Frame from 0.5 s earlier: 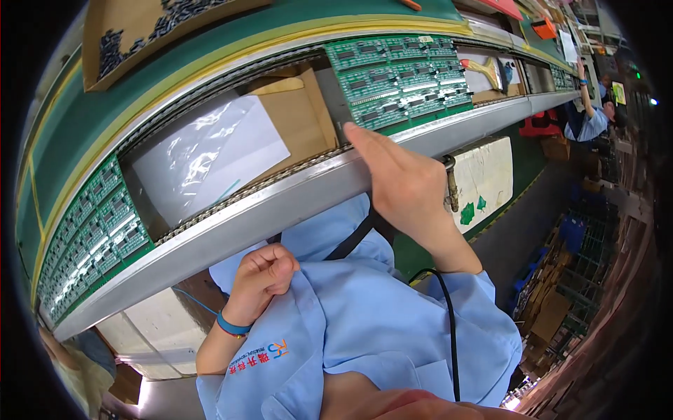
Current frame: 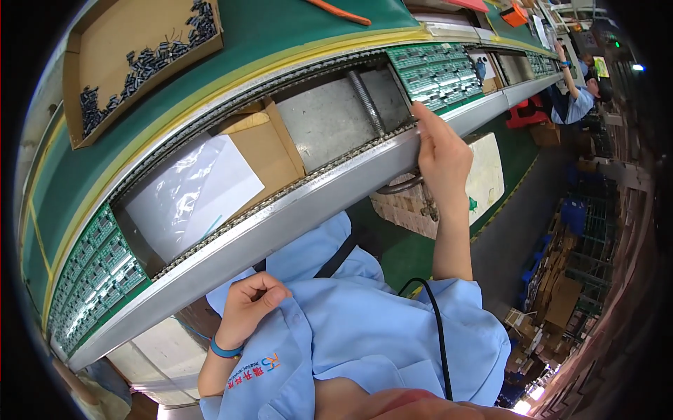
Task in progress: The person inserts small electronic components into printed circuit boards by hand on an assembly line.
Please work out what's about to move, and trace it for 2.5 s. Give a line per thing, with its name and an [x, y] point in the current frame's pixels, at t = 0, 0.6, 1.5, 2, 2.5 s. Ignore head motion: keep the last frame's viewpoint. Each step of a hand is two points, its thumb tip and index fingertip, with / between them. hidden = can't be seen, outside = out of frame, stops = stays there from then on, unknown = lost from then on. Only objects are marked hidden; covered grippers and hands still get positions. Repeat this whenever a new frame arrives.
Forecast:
green circuit board panel: [436, 76] [477, 73] [463, 86] [463, 86] hidden
green circuit board panel: [107, 262] [107, 262] [150, 233] [211, 199] [211, 199]
left hand: [283, 294]/[285, 294] [177, 286]/[178, 279] [148, 259]/[131, 258] [160, 147]/[147, 145] [221, 44]/[199, 30]
right hand: [425, 127]/[418, 107] [479, 108]/[479, 90] [211, 29]/[207, 15] [203, 51]/[207, 47] [223, 3]/[230, 5]

